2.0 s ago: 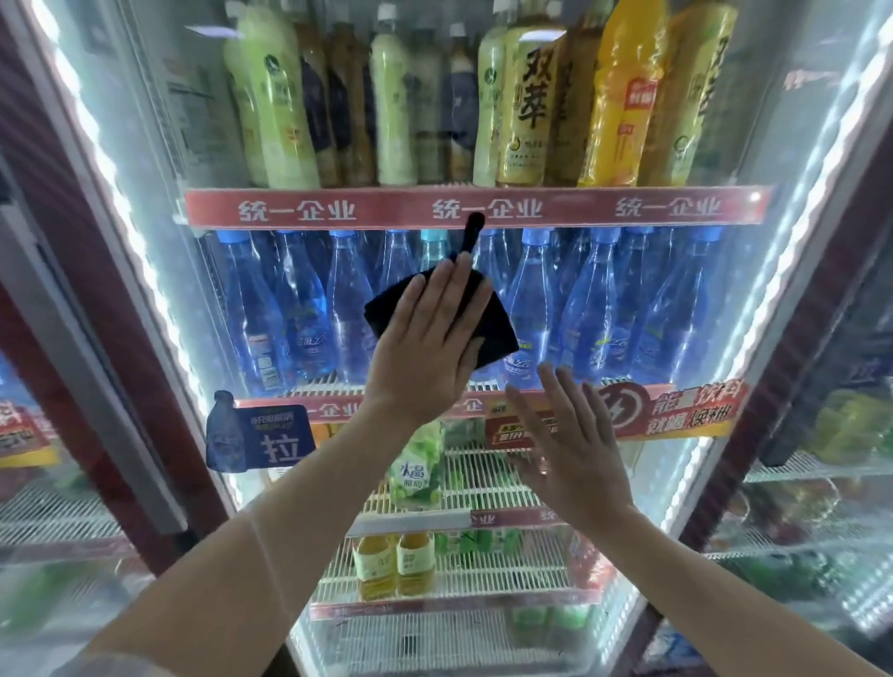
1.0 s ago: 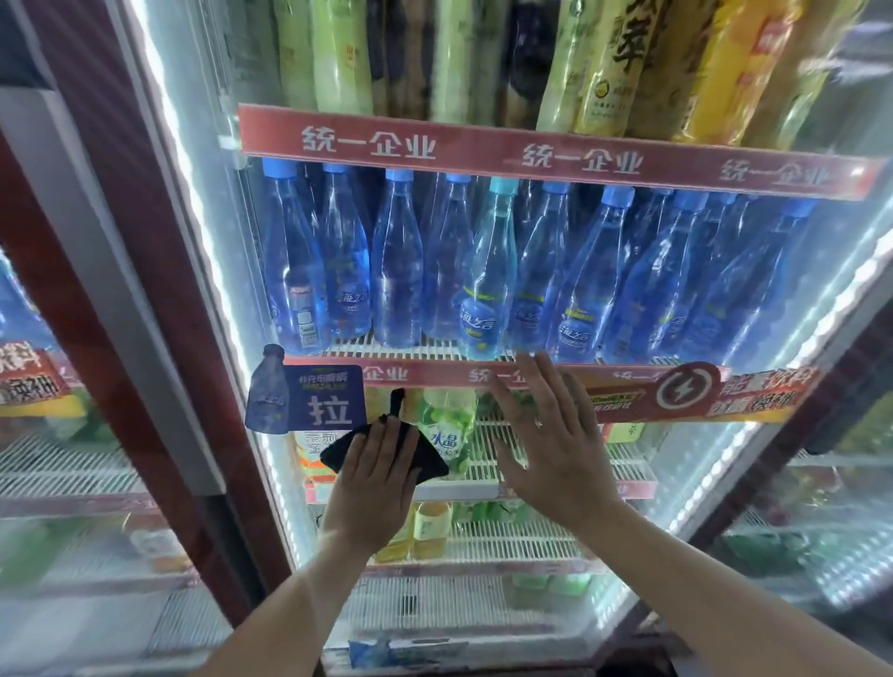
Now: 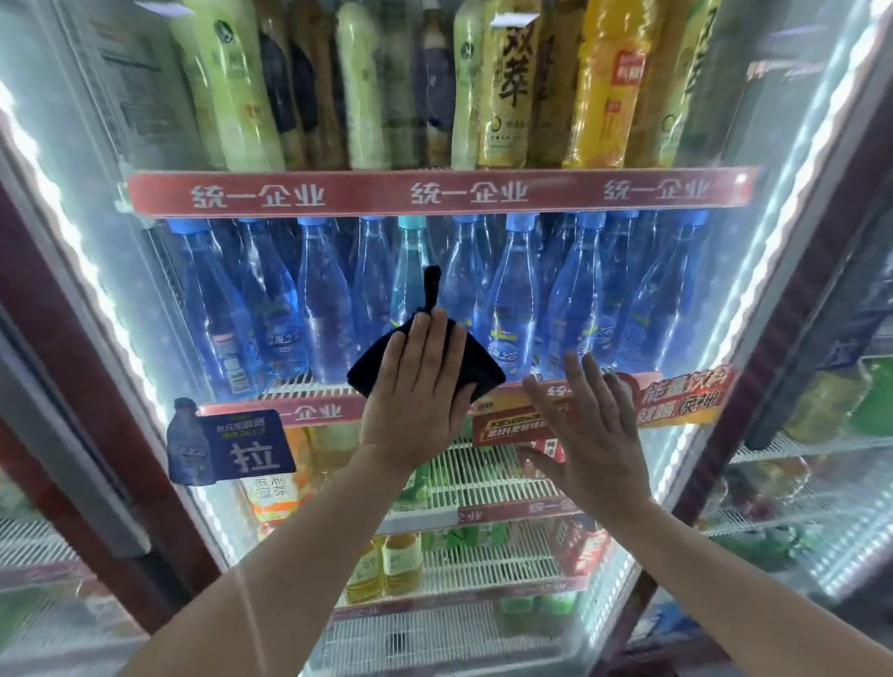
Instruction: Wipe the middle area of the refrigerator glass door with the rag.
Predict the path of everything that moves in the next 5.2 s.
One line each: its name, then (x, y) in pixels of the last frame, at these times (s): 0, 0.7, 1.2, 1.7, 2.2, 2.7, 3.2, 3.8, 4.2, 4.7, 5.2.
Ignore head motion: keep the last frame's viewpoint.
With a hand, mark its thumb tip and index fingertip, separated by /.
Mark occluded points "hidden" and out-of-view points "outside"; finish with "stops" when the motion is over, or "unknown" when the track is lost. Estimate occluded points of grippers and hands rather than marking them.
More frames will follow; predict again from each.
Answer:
black rag with loop: (426, 363) (495, 286) (532, 411) (591, 343) (644, 367) (653, 394) (722, 327) (659, 435) (766, 327) (751, 364) (765, 334)
left hand: (466, 376)/(448, 318) (539, 307)/(533, 236) (566, 425)/(571, 377) (622, 361)/(645, 302) (678, 380)/(681, 325) (676, 416)/(707, 364) (759, 346)/(775, 286) (672, 455)/(717, 412) (807, 349)/(828, 286) (762, 383)/(789, 325) (671, 415)/(670, 348)
right hand: (521, 439)/(534, 372) (578, 420)/(615, 347) (597, 414)/(641, 342) (654, 416)/(686, 346) (702, 395)/(731, 335) (745, 411)/(770, 350) (767, 399)/(817, 330) (776, 449)/(793, 384) (797, 447)/(826, 383) (774, 413)/(780, 361) (724, 356)/(751, 313)

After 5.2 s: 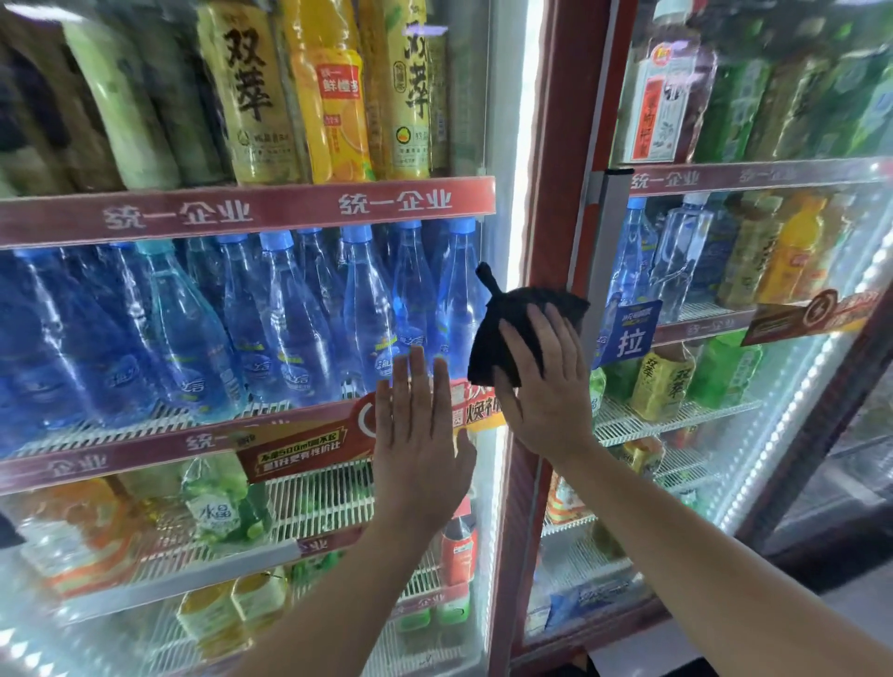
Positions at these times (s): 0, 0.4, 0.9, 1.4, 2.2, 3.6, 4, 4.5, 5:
black rag with loop: (527, 335) (525, 329) (515, 393) (514, 471) (486, 482) (410, 527) (398, 473) (340, 510) (278, 588)
left hand: (453, 423)/(431, 357) (425, 443)/(388, 387) (438, 464)/(405, 421) (401, 552)/(339, 531) (373, 549)/(317, 524) (364, 556)/(319, 529) (313, 577)/(265, 544) (193, 606)/(132, 567) (169, 603)/(110, 568)
right hand: (500, 359)/(509, 316) (490, 335)/(502, 290) (484, 398)/(494, 358) (485, 475)/(496, 441) (465, 490)/(476, 455) (387, 542)/(377, 516) (366, 491)/(364, 448) (305, 522)/(313, 484) (260, 604)/(238, 582)

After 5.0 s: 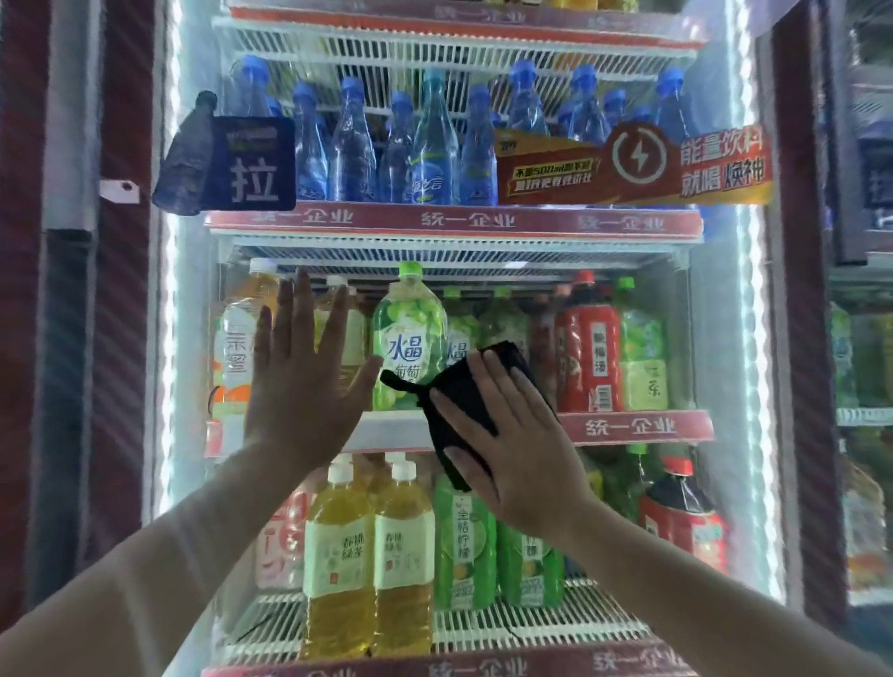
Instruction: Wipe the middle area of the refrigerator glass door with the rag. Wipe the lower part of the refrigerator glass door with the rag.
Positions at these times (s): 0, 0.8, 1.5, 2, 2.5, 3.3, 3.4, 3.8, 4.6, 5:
black rag with loop: (486, 410) (465, 311) (429, 365) (341, 332) (279, 417) (172, 298) (169, 302) (158, 289) (156, 357) (151, 467)
left hand: (376, 355)/(337, 284) (311, 381)/(290, 300) (287, 412)/(248, 323) (197, 475)/(122, 329) (188, 492)/(133, 354) (103, 429)/(51, 346) (99, 412)/(62, 332) (168, 336)/(158, 288) (197, 343)/(159, 285) (192, 449)/(152, 391)
right hand: (455, 442)/(440, 386) (425, 323)/(443, 269) (400, 387)/(390, 328) (298, 347)/(313, 290) (233, 445)/(229, 385) (114, 321)/(122, 265) (126, 318)/(128, 252) (181, 325)/(161, 248) (250, 456)/(244, 389) (262, 518)/(267, 449)

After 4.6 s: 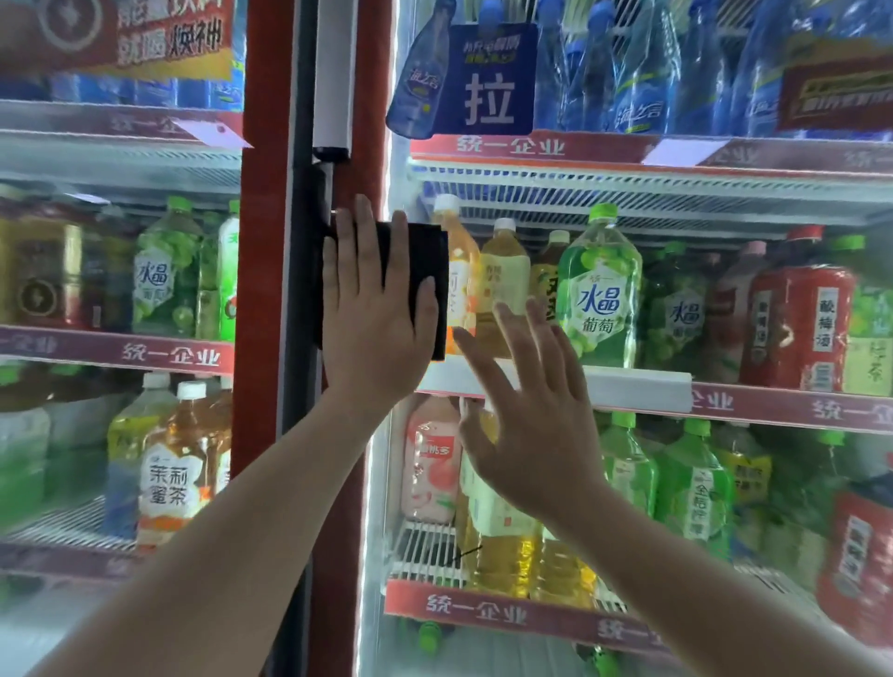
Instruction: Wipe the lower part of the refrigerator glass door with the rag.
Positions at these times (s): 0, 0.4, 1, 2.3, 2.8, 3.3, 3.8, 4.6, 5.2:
black rag with loop: (384, 288) (375, 394) (390, 485) (440, 503) (516, 381) (553, 493) (613, 427) (682, 535) (775, 446)
left hand: (422, 277)/(391, 215) (408, 382)/(375, 321) (432, 492)/(431, 425) (481, 528)/(485, 456) (565, 391)/(550, 315) (601, 497)/(589, 433) (667, 427)/(636, 361) (734, 578)/(748, 503) (847, 465)/(822, 382)
right hand: (473, 395)/(469, 327) (476, 457)/(484, 390) (506, 544)/(485, 486) (606, 541)/(600, 464) (616, 530)/(635, 454) (664, 518)/(708, 442) (751, 541)/(770, 467) (782, 543)/(817, 462) (890, 540)/outside

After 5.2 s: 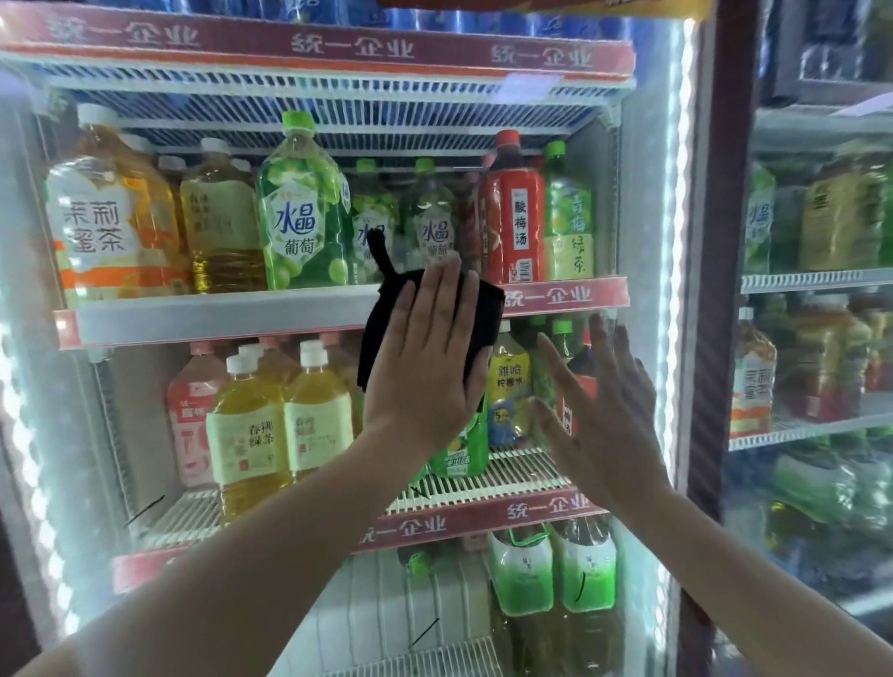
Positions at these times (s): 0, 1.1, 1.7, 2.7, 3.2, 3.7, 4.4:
black rag with loop: (431, 335) (539, 322) (598, 392) (679, 340) (693, 354) (692, 361) (664, 373)
left hand: (487, 340)/(460, 269) (595, 327)/(566, 258) (651, 422)/(664, 354) (705, 370)/(699, 300) (613, 480)/(576, 393) (593, 519)/(539, 421) (591, 514)/(538, 422)
right hand: (539, 398)/(549, 335) (630, 381)/(653, 321) (673, 414)/(680, 350) (714, 382)/(710, 335) (673, 354)/(692, 304) (663, 359)/(684, 311) (636, 369)/(661, 322)

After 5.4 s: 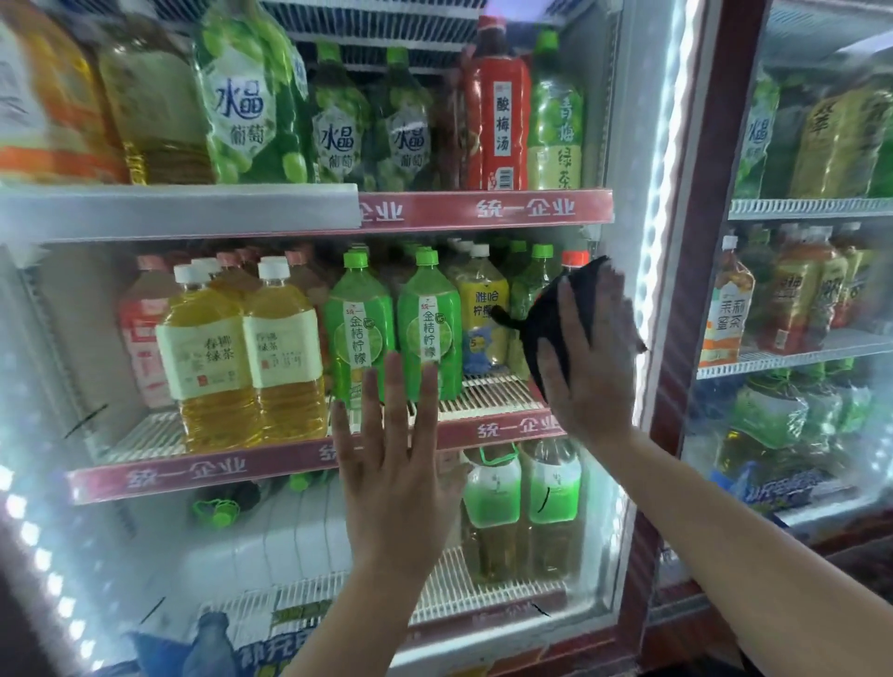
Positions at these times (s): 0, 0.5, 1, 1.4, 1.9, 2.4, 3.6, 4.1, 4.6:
black rag with loop: (578, 329) (487, 435) (439, 289) (382, 403) (356, 380) (345, 485) (203, 409) (121, 488) (40, 438)
left hand: (463, 460)/(416, 364) (402, 469)/(312, 387) (383, 467)/(305, 393) (328, 492)/(238, 413) (306, 531)/(231, 432) (290, 528)/(212, 442) (128, 561)/outside (97, 575)/outside outside
right hand: (547, 332)/(569, 277) (452, 443)/(463, 390) (405, 292)/(425, 234) (347, 419)/(363, 360) (326, 407)/(314, 347) (317, 510)/(304, 454) (166, 441)/(157, 375) (92, 524)/(50, 470) (1, 482)/outside

